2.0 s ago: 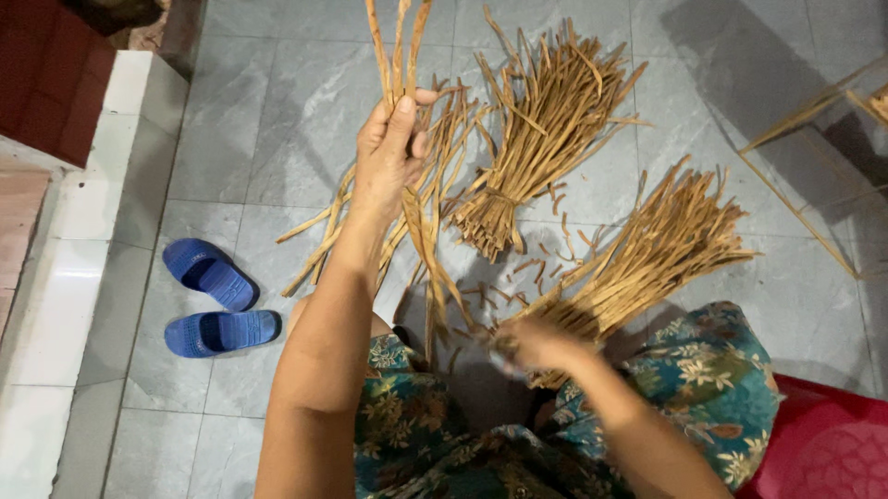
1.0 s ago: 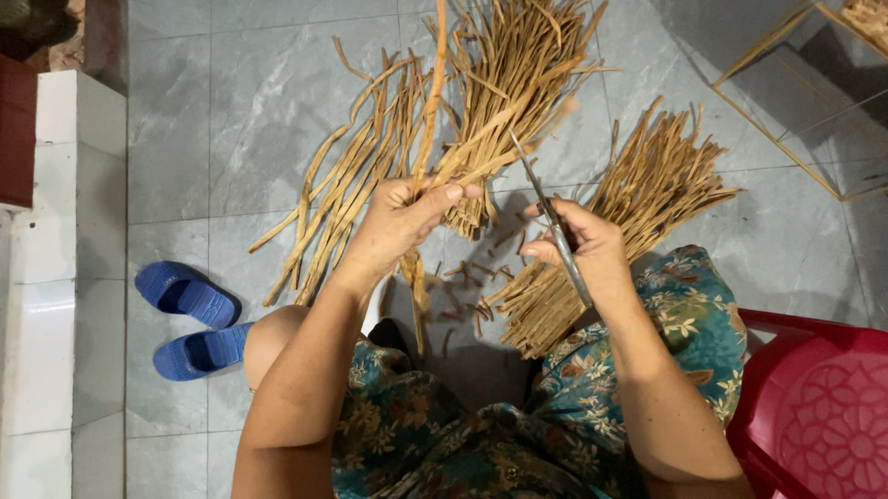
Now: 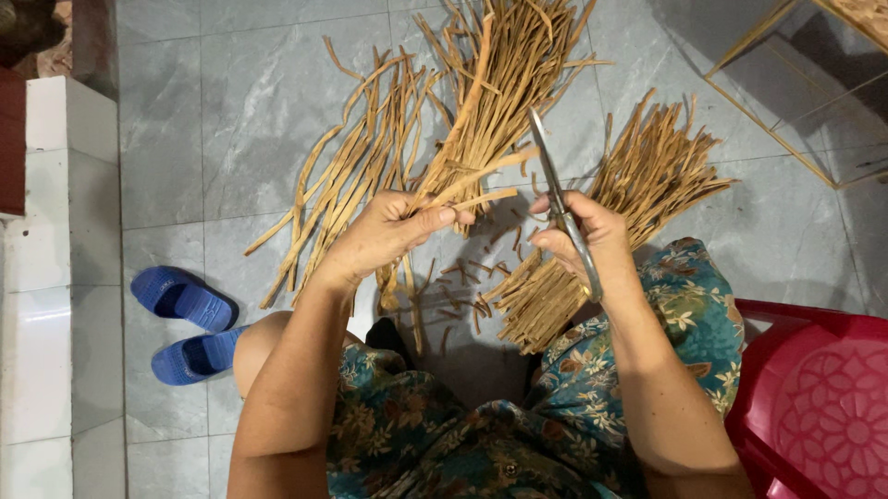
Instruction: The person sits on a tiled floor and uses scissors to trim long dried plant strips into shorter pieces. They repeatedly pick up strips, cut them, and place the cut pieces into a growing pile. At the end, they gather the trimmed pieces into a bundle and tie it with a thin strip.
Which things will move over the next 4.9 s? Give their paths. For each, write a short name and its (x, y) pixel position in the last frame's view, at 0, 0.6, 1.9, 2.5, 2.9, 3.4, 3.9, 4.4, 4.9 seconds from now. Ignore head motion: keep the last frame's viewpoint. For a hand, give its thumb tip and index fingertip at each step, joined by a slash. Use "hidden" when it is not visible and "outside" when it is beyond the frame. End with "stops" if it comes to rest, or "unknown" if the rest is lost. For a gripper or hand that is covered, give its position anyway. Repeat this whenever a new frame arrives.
metal scissors: (559, 208) (542, 229) (516, 219) (781, 207) (881, 214) (801, 210) (692, 234) (704, 135) (665, 157)
small bunch of dried plant strips: (418, 208) (421, 218) (464, 165) (667, 220) (610, 236) (589, 236) hidden hidden hidden
small bunch of dried plant strips: hidden hidden hidden (395, 201) (395, 201) (395, 201) (395, 201) (393, 223) (402, 211)
left hand: (452, 215)/(466, 219) (461, 226)/(466, 223) (481, 154)/(468, 111) (560, 287)/(554, 257) (563, 294)/(545, 270) (543, 296)/(528, 273) (387, 264)/(369, 257) (405, 282)/(392, 281) (404, 217)/(416, 227)
right hand: (535, 238)/(539, 208) (515, 254)/(514, 218) (477, 250)/(485, 225) (719, 177)/(727, 174) (886, 207)/outside (838, 187)/(788, 176) (692, 165)/(676, 153) (662, 160)/(671, 136) (628, 166)/(635, 139)

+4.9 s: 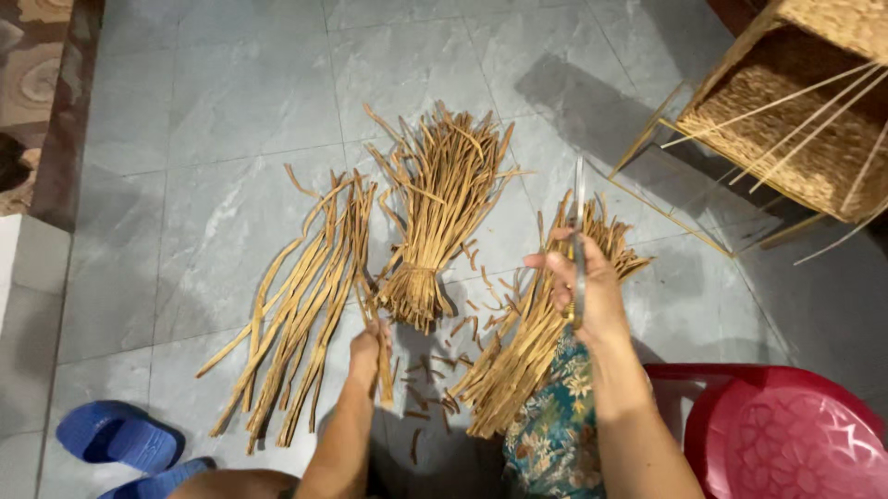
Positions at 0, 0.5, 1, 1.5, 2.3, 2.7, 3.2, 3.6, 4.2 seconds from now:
metal scissors: (579, 247) (449, 315) (416, 348) (441, 376) (434, 317) (415, 373) (434, 401) (523, 288) (539, 277)
small bunch of dried plant strips: (372, 316) (363, 289) (364, 292) (354, 269) (364, 269) (294, 254) (292, 293) (339, 289) (357, 324)
left hand: (374, 321)/(387, 329) (349, 268)/(362, 260) (354, 270)/(364, 268) (363, 264)/(364, 256) (391, 276)/(400, 251) (291, 225)/(294, 209) (270, 223)/(293, 209) (349, 282)/(374, 282) (350, 334)/(370, 333)
right hand: (552, 257)/(554, 235) (425, 356)/(428, 306) (432, 360)/(424, 327) (423, 398)/(429, 351) (446, 348)/(442, 308) (442, 397)/(423, 361) (455, 420)/(433, 398) (504, 327)/(508, 270) (518, 308)/(519, 266)

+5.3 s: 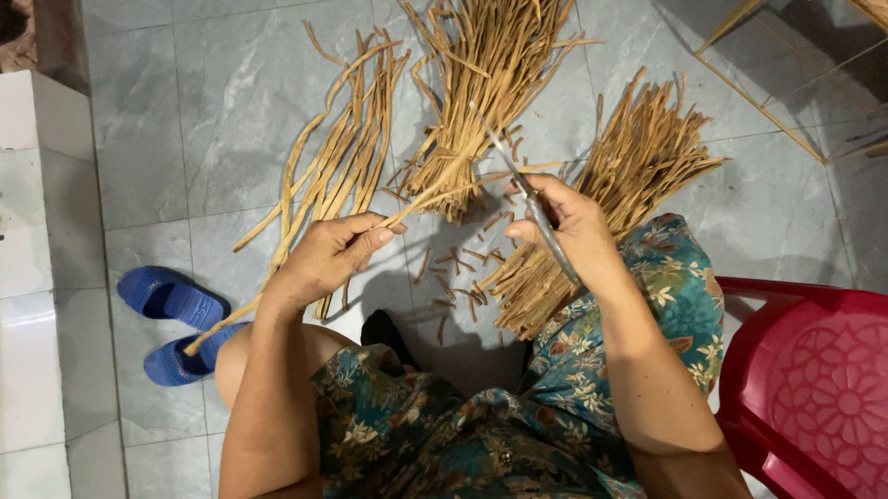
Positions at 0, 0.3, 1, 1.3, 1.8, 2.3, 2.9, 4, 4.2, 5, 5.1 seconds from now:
metal scissors: (531, 204) (541, 182) (465, 223) (559, 179) (732, 163) (760, 157) (688, 145) (616, 139) (562, 165) (514, 181) (512, 190)
small bunch of dried plant strips: (377, 227) (345, 180) (416, 162) (538, 162) (599, 170) (584, 203) hidden hidden hidden hidden hidden
small bunch of dried plant strips: hidden hidden hidden (370, 167) (370, 167) (370, 167) (342, 184) (388, 128) (435, 154) (443, 181) (437, 182)
left hand: (389, 236)/(402, 235) (349, 192)/(372, 192) (394, 149)/(409, 128) (514, 272)/(502, 197) (546, 254)/(543, 243) (546, 280)/(538, 253) (341, 245)/(335, 238) (402, 121)/(404, 107) (446, 144)/(451, 119) (463, 145)/(466, 116) (450, 137)/(454, 105)
right hand: (507, 235)/(510, 186) (500, 216)/(517, 169) (443, 249)/(455, 215) (523, 193)/(540, 167) (702, 158)/(733, 128) (744, 152)/(745, 137) (653, 156)/(668, 139) (581, 155)/(593, 127) (530, 195)/(546, 157) (490, 222)/(503, 181) (487, 227)/(497, 186)

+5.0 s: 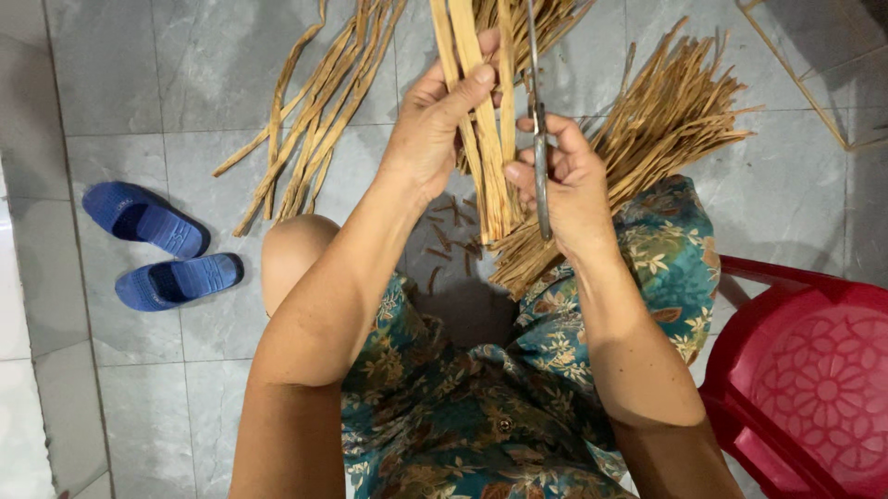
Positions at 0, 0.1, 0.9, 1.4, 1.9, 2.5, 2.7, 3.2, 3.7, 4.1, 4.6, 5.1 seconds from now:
metal scissors: (538, 125) (534, 135) (479, 177) (460, 257) (518, 212) (548, 182) (544, 180) (587, 198) (556, 189) (558, 180) (630, 163) (649, 161)
small bunch of dried plant strips: (477, 97) (471, 97) (439, 65) (369, 41) (339, 58) (448, 136) (461, 160) (449, 128) (386, 119) (404, 135) (451, 145) (454, 186)
left hand: (488, 74)/(494, 40) (475, 62)/(483, 24) (444, 30)/(455, 29) outside (384, 25)/(406, 17) (477, 124)/(478, 105) (492, 147)/(485, 136) (466, 127)/(476, 113) (415, 109)/(431, 104) (438, 137)/(445, 129) (419, 156)/(433, 160) (418, 198)/(428, 197)
right hand: (506, 169)/(526, 124) (502, 174)/(519, 129) (462, 217)/(478, 187) (483, 271)/(469, 246) (508, 243)/(515, 204) (525, 235)/(553, 169) (520, 235)/(549, 170) (541, 218)/(563, 172) (520, 216)/(535, 169) (524, 217)/(538, 176) (582, 191)/(605, 145) (598, 194)/(626, 147)

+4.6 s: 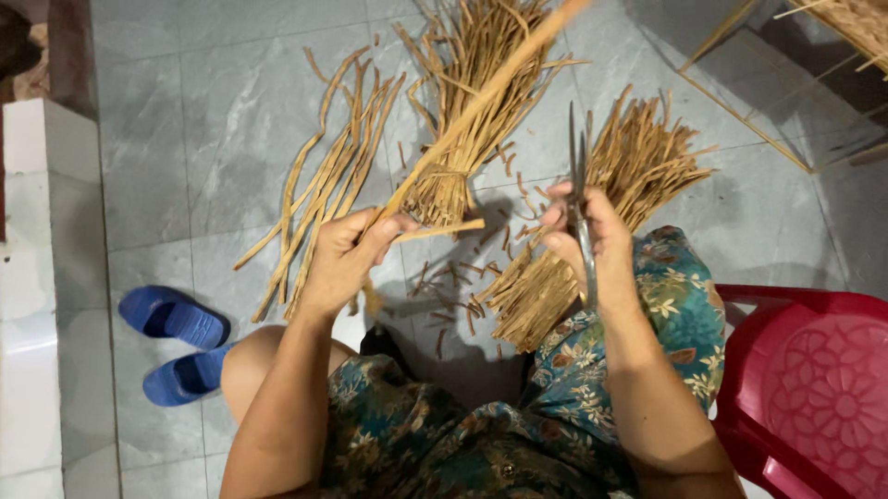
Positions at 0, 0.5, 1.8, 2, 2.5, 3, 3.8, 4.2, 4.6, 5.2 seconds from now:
metal scissors: (579, 208) (595, 205) (516, 225) (594, 209) (761, 190) (827, 201) (732, 215) (703, 212) (682, 205) (606, 161)
small bunch of dried plant strips: (382, 225) (378, 255) (500, 195) (553, 212) (656, 210) (600, 222) hidden hidden hidden hidden
small bunch of dried plant strips: hidden hidden hidden hidden (346, 178) (346, 178) (346, 178) (327, 190) (351, 186) (377, 153)
left hand: (395, 225)/(409, 226) (400, 261)/(409, 259) (498, 182)/(469, 130) (534, 233)/(515, 157) (549, 297)/(539, 282) (547, 294)/(529, 265) (426, 225)/(425, 216) (318, 258)/(294, 256) (349, 272)/(337, 273) (384, 138)/(398, 128)
right hand: (542, 237)/(555, 196) (556, 238)/(573, 196) (476, 248)/(489, 223) (543, 209)/(558, 185) (710, 173)/(727, 166) (804, 179)/(820, 178) (762, 186)/(734, 186) (723, 185)/(706, 170) (684, 166)/(670, 159) (604, 159)/(586, 157)

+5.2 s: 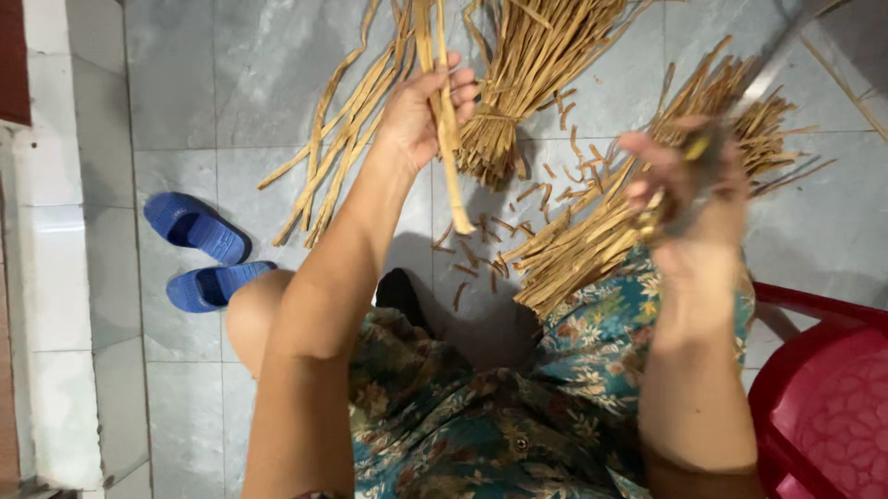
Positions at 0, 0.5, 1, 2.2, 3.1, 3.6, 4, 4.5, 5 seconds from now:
metal scissors: (715, 139) (578, 157) (519, 204) (524, 275) (606, 216) (685, 205) (703, 208) (721, 198) (509, 246)
small bunch of dried plant strips: (438, 90) (521, 156) (484, 141) (367, 105) (475, 205) (484, 237) (478, 257) (461, 215) (502, 200)
left hand: (443, 71)/(461, 60) (518, 117)/(540, 91) (465, 65)/(481, 33) (385, 35)/(414, 26) (497, 181)/(509, 174) (481, 218)/(494, 213) (471, 241)/(481, 239) (460, 203)/(465, 203) (500, 160)/(522, 181)
right hand: (714, 137)/(689, 130) (535, 195)/(560, 162) (493, 235)/(509, 208) (524, 294)/(517, 267) (573, 251)/(589, 215) (633, 233)/(659, 183) (653, 245)/(674, 197) (653, 221)/(675, 186) (468, 268)/(486, 218)

